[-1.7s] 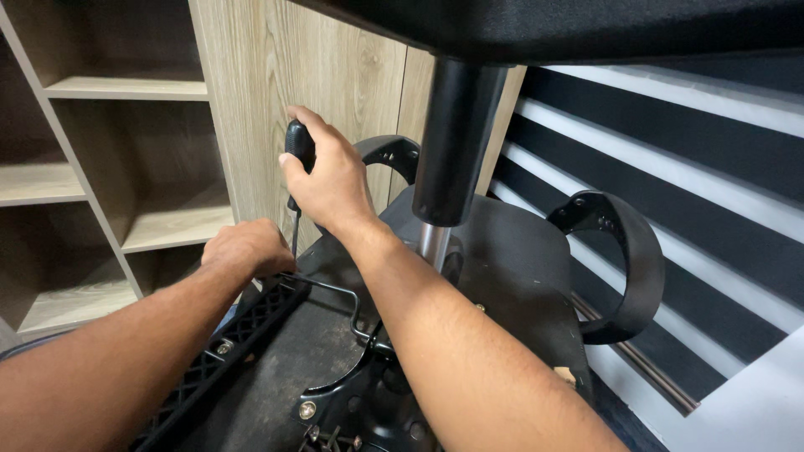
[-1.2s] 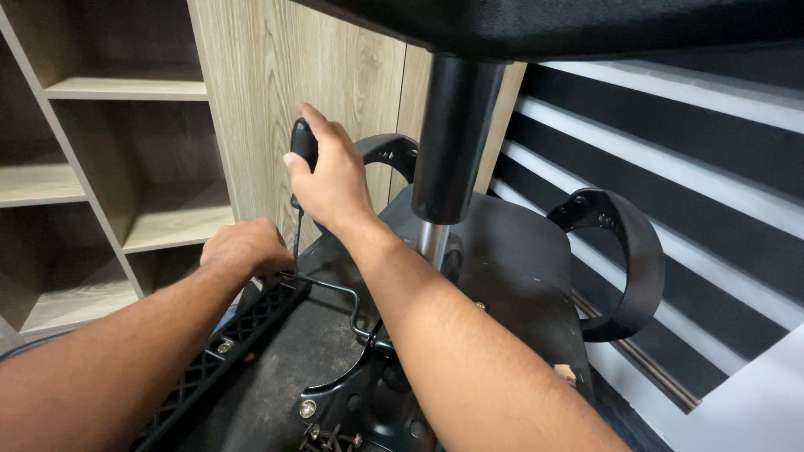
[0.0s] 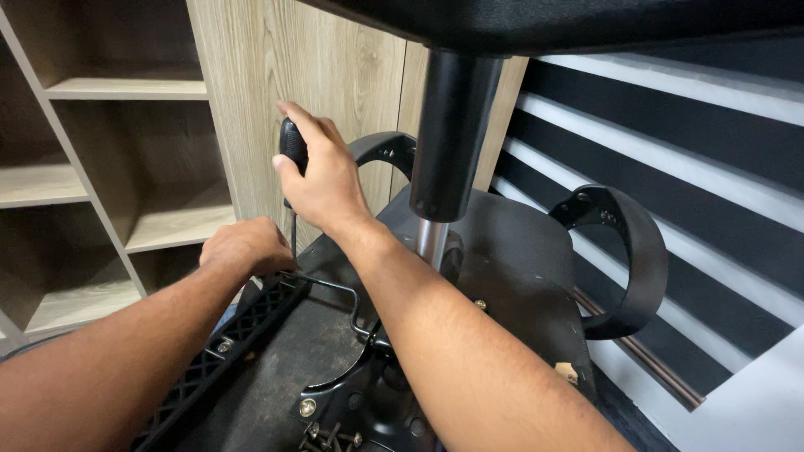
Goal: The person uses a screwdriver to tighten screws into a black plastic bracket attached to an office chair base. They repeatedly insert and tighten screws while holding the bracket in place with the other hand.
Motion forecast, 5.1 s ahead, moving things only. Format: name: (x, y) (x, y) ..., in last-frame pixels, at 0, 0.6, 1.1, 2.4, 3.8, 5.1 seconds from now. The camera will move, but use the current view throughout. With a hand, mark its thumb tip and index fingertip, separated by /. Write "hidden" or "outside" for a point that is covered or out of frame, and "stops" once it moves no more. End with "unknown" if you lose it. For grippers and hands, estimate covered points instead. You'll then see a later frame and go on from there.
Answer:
black-handled screwdriver: (289, 201) (297, 205) (304, 189) (299, 197) (288, 202) (281, 201)
right hand: (279, 159)/(285, 101) (278, 167)/(294, 113) (302, 141)/(332, 101) (289, 150)/(315, 105) (279, 161)/(288, 103) (269, 154)/(272, 100)

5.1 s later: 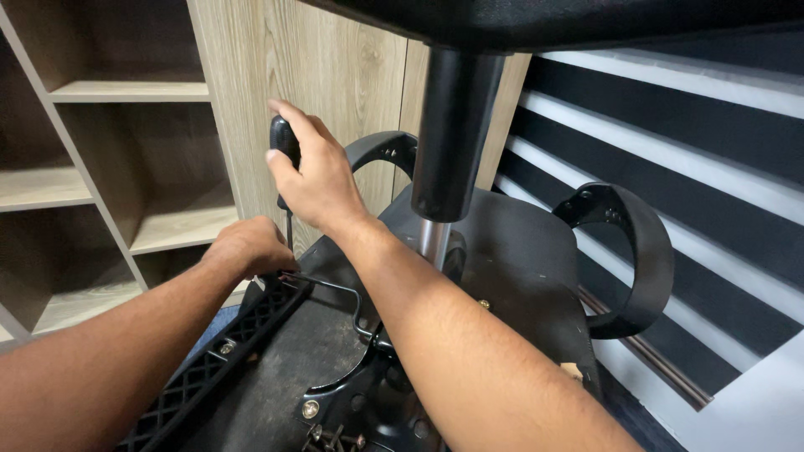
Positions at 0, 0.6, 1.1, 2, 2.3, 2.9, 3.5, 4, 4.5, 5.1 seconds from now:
right hand: (271, 154)/(273, 99) (284, 154)/(291, 94) (291, 155)/(302, 96) (266, 166)/(263, 101) (264, 163)/(260, 103) (282, 149)/(285, 95) (274, 155)/(288, 108) (278, 160)/(289, 105) (271, 164)/(272, 110) (271, 149)/(274, 97)

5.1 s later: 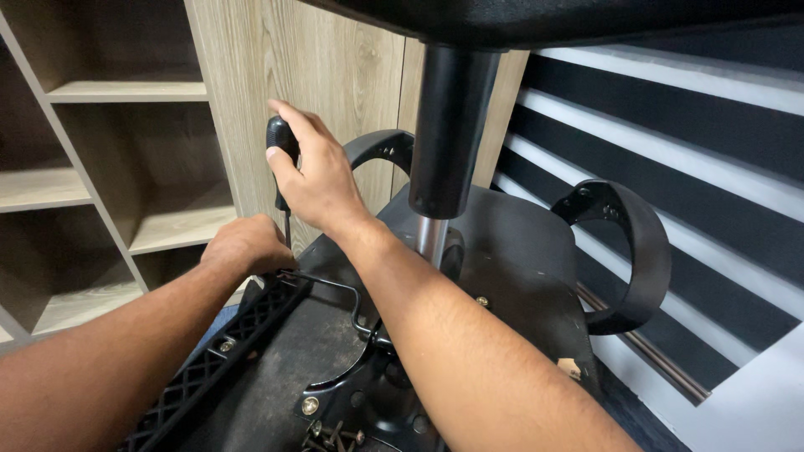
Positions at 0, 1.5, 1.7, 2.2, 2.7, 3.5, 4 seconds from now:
black-handled screwdriver: (281, 200) (297, 199) (293, 199) (285, 200) (290, 200) stops
right hand: (266, 147)/(269, 94) (284, 156)/(297, 106) (283, 146)/(290, 89) (272, 155)/(273, 95) (280, 153)/(289, 98) (295, 140)/(302, 93) (294, 138)/(307, 95)

